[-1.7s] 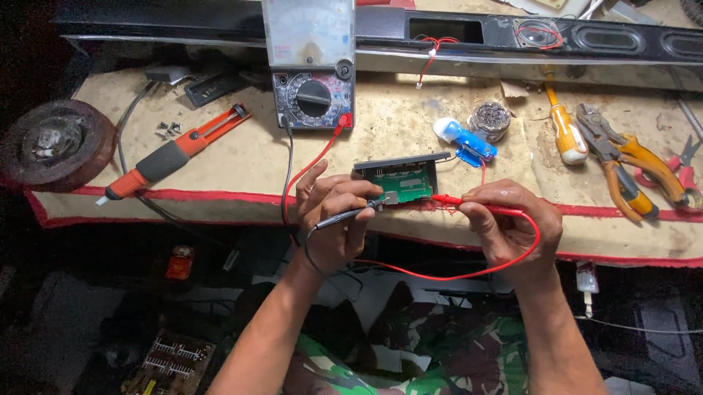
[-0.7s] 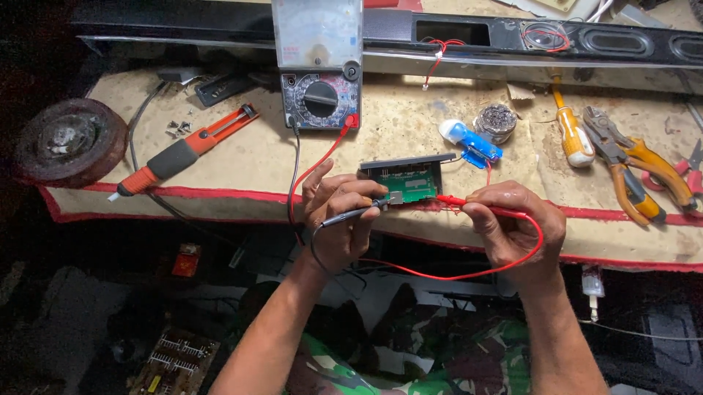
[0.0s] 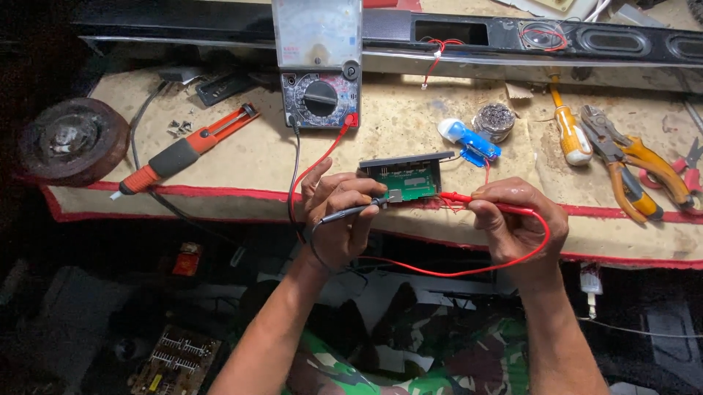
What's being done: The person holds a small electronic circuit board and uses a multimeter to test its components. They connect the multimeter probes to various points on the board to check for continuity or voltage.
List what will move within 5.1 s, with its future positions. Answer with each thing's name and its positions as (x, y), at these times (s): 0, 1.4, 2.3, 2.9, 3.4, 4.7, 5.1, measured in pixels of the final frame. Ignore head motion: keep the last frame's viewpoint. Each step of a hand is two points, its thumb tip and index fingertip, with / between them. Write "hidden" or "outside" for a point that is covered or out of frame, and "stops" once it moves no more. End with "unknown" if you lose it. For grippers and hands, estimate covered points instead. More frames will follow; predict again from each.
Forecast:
red multimeter probe: (480, 203) (343, 236) (353, 214) stops
black multimeter probe: (350, 211) (535, 235) (496, 203) (481, 206) stops
left hand: (380, 212)/(370, 204) (370, 235)/(364, 222) (381, 208)/(381, 201) (389, 209)/(386, 201) stops
right hand: (475, 200)/(479, 200) (508, 220)/(523, 217) (484, 202)/(476, 197) (461, 204)/(462, 201) stops

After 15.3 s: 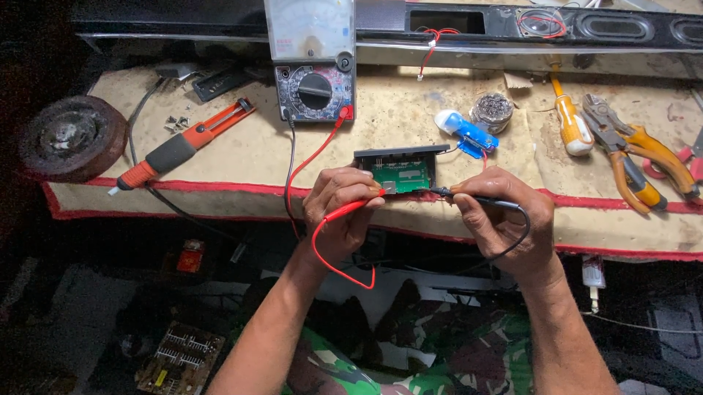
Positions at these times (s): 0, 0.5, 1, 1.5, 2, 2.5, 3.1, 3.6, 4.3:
red multimeter probe: (348, 207) (348, 207) (350, 208) (349, 208) (349, 208) (348, 208) (346, 209) (375, 365) (438, 323)
black multimeter probe: (475, 199) (474, 198) (474, 199) (472, 199) (472, 199) (474, 199) (499, 194) (420, 362) (343, 345)
left hand: (386, 201)/(381, 192) (384, 200)/(381, 192) (385, 201)/(382, 192) (385, 201)/(381, 192) (385, 200)/(381, 193) (385, 200)/(382, 192) (383, 206)/(379, 198) (391, 354)/(391, 336) (353, 336)/(344, 335)
right hand: (455, 196)/(454, 196) (456, 196)/(455, 196) (453, 198)/(453, 197) (454, 197)/(454, 197) (453, 196)/(454, 196) (454, 197)/(453, 197) (479, 189)/(476, 184) (402, 352)/(395, 319) (446, 316)/(446, 303)

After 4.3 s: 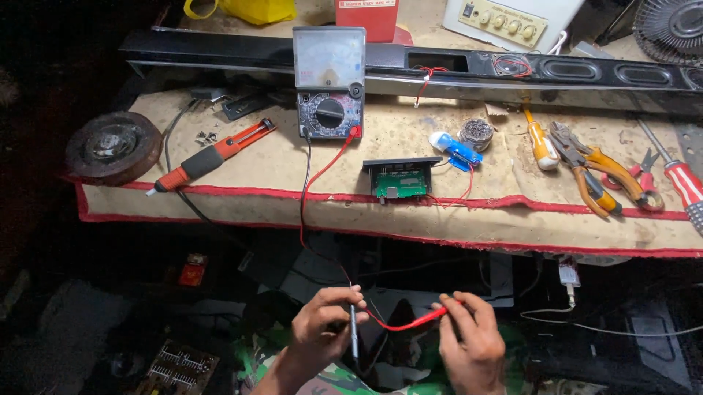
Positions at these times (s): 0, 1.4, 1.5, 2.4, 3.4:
red multimeter probe: (435, 315) (550, 274) (541, 270) (479, 185) (465, 193)
black multimeter probe: (354, 326) (210, 218) (248, 215) (354, 197) (356, 201)
left hand: (362, 318)/(355, 316) (220, 216)/(228, 205) (263, 213)/(262, 207) (381, 196)/(377, 191) (382, 199)/(379, 193)
right hand: (442, 309)/(442, 297) (537, 260)/(542, 254) (530, 252)/(535, 245) (475, 184)/(474, 179) (455, 198)/(460, 189)

